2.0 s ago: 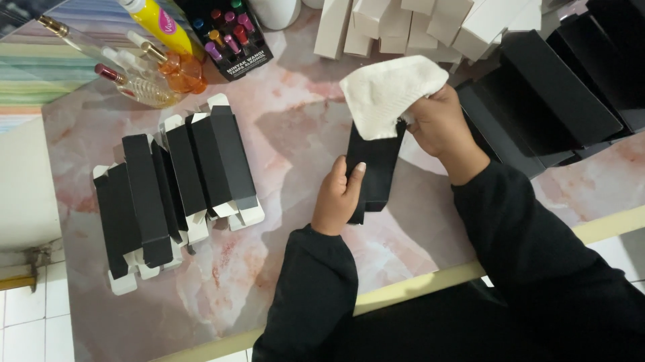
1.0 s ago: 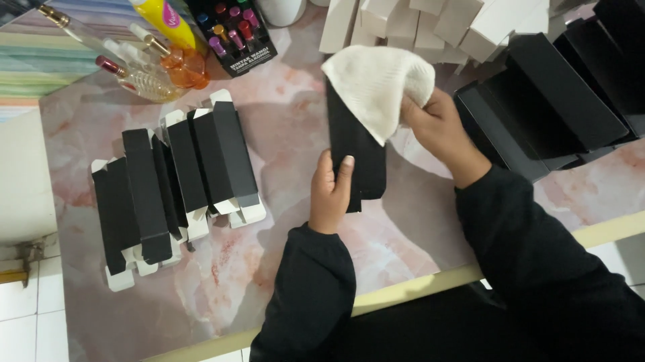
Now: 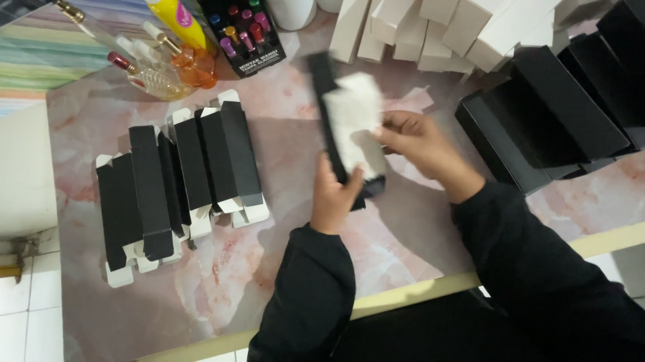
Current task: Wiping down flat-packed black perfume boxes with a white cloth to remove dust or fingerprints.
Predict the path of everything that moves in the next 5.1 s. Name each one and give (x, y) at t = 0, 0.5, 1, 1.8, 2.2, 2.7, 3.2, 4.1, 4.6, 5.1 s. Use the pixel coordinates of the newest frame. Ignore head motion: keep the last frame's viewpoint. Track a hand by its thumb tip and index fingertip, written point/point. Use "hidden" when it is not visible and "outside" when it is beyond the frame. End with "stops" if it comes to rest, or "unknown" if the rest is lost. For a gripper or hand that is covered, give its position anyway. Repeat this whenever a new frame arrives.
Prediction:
white cloth: (358, 123) (381, 162) (399, 119) (361, 170) (355, 172) (364, 182) (374, 142) (425, 102) (387, 124) (392, 141)
flat-packed black perfume box: (335, 131) (350, 127) (371, 140) (297, 141) (275, 158) (281, 157) (329, 146) (378, 182) (378, 202) (386, 203)
left hand: (361, 168)/(344, 153) (340, 163)/(344, 156) (361, 165)/(355, 151) (316, 146)/(307, 136) (295, 168)/(302, 164) (287, 156)/(304, 128) (308, 151)/(310, 142) (375, 175)/(366, 171) (378, 181)/(367, 180) (382, 188)/(374, 186)
right hand: (365, 133)/(364, 123) (362, 171)/(364, 154) (388, 106)/(391, 104) (352, 167)/(353, 168) (345, 177)/(351, 173) (351, 182)/(358, 188) (402, 114)/(382, 116) (440, 78)/(451, 77) (382, 136)/(395, 99) (393, 163)/(383, 154)

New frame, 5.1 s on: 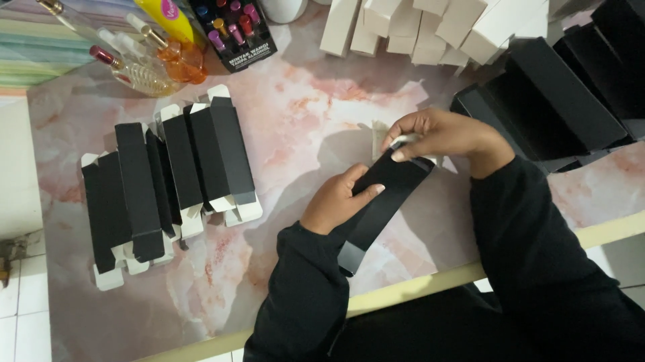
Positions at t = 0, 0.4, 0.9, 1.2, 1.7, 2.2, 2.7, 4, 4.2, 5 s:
white cloth: (388, 138) (419, 103) (384, 132) (364, 151) (380, 118) (355, 166) (379, 138) (359, 114) (399, 166) (349, 168)
flat-packed black perfume box: (383, 201) (371, 189) (341, 150) (315, 139) (301, 119) (296, 132) (365, 155) (352, 163) (352, 145) (271, 146)
left hand: (379, 186)/(370, 184) (366, 173)/(361, 168) (295, 148)/(337, 137) (277, 155)/(325, 135) (313, 145)/(317, 123) (297, 132)/(308, 125) (344, 151)/(352, 143) (331, 154)/(348, 148) (323, 148)/(368, 148) (247, 152)/(268, 126)
right hand: (389, 161)/(380, 151) (394, 92)/(412, 87) (333, 153)/(326, 116) (319, 217)/(313, 160) (357, 139)/(363, 128) (361, 162)/(352, 149) (374, 112)/(368, 98) (346, 150)/(345, 106) (400, 102)/(386, 76) (365, 172)/(364, 159)

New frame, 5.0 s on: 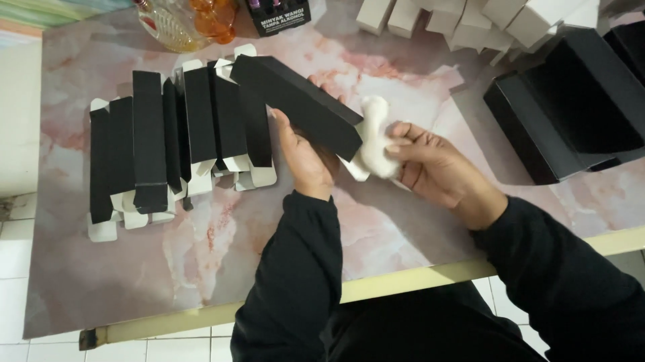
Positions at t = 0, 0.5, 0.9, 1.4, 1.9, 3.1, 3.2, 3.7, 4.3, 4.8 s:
white cloth: (377, 141) (396, 139) (381, 175) (364, 145) (407, 110) (392, 184) (393, 183) (410, 183) (410, 173) (400, 169)
flat-packed black perfume box: (299, 104) (304, 90) (318, 91) (288, 99) (274, 94) (330, 99) (333, 109) (359, 112) (330, 108) (309, 109)
left hand: (273, 106)/(299, 82) (352, 108)/(345, 103) (376, 130)/(375, 120) (336, 111)/(347, 112) (299, 105)/(327, 99) (371, 132)/(360, 112) (380, 137)/(370, 116) (386, 123)/(390, 123) (384, 136)/(364, 112) (376, 151)/(351, 122)
right hand: (394, 146)/(394, 133) (352, 220)/(358, 153) (354, 220)/(351, 174) (378, 206)/(348, 154) (399, 130)/(390, 117) (394, 150)/(393, 119) (407, 149)/(400, 127) (406, 140)/(402, 139) (400, 147)/(403, 150) (431, 127)/(387, 141)

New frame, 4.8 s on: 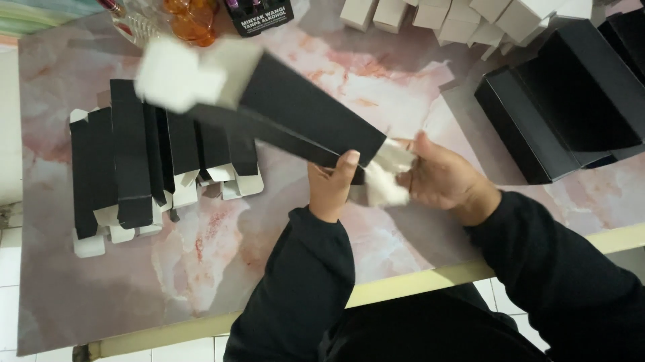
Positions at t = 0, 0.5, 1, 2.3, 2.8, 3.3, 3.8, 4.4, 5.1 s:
white cloth: (388, 173) (380, 180) (357, 176) (474, 96) (376, 141) (370, 69) (362, 110) (436, 161) (451, 144)
flat-packed black perfume box: (292, 113) (310, 100) (295, 106) (429, 137) (326, 119) (353, 137) (361, 134) (384, 183) (381, 183)
left hand: (363, 153)/(337, 124) (343, 130)/(387, 142) (308, 125)/(345, 125) (419, 174)/(423, 150) (332, 144)/(341, 127) (321, 115)/(362, 111) (292, 143)/(354, 115) (393, 165)/(397, 137) (389, 182)/(395, 145)
right hand: (418, 128)/(373, 144) (384, 226)/(357, 179) (366, 196)/(367, 188) (494, 59)/(524, 15) (363, 204)/(354, 130) (350, 150)/(342, 85) (352, 170)/(334, 136) (414, 80)/(400, 104) (493, 43)/(468, 67)

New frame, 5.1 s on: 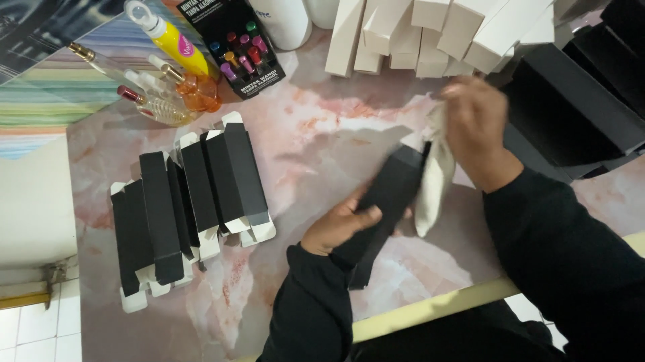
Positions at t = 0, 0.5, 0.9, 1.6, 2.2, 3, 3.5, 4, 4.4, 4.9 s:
white cloth: (435, 176) (356, 214) (343, 157) (394, 115) (408, 150) (420, 145) (354, 178) (379, 181) (379, 184) (347, 176)
flat-packed black perfume box: (381, 213) (371, 172) (325, 165) (370, 183) (356, 175) (373, 189) (319, 146) (289, 154) (286, 155) (278, 178)
left hand: (387, 213)/(390, 176) (318, 181)/(360, 177) (316, 166)/(347, 156) (378, 183)/(367, 172) (365, 174)/(357, 169) (382, 191)/(372, 169) (296, 166)/(348, 147) (293, 168)/(294, 157) (288, 165)/(294, 151) (304, 167)/(298, 147)
right hand: (454, 86)/(439, 106) (341, 218)/(350, 197) (349, 212)/(335, 173) (392, 124)/(390, 106) (400, 131)/(390, 100) (412, 117)/(419, 82) (341, 203)/(325, 166) (362, 181)/(360, 170) (368, 184)/(359, 175) (367, 188)/(356, 181)

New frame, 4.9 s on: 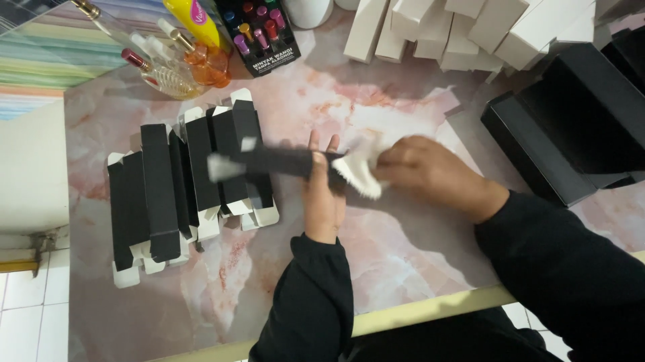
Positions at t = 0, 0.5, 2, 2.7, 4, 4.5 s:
white cloth: (361, 167) (362, 159) (407, 155) (413, 140) (391, 183) (447, 135)
flat-packed black perfume box: (287, 163) (331, 131) (386, 126) (383, 118) (365, 118) (413, 126)
left hand: (316, 153)/(310, 132) (341, 146)/(341, 143) (399, 179)/(388, 170) (367, 159)/(368, 152) (357, 153)/(360, 146) (336, 154)/(368, 149)
right hand: (381, 181)/(370, 172) (368, 193)/(353, 178) (393, 137)/(401, 131) (394, 142)/(402, 135) (376, 172)/(380, 165) (469, 65)/(456, 72)

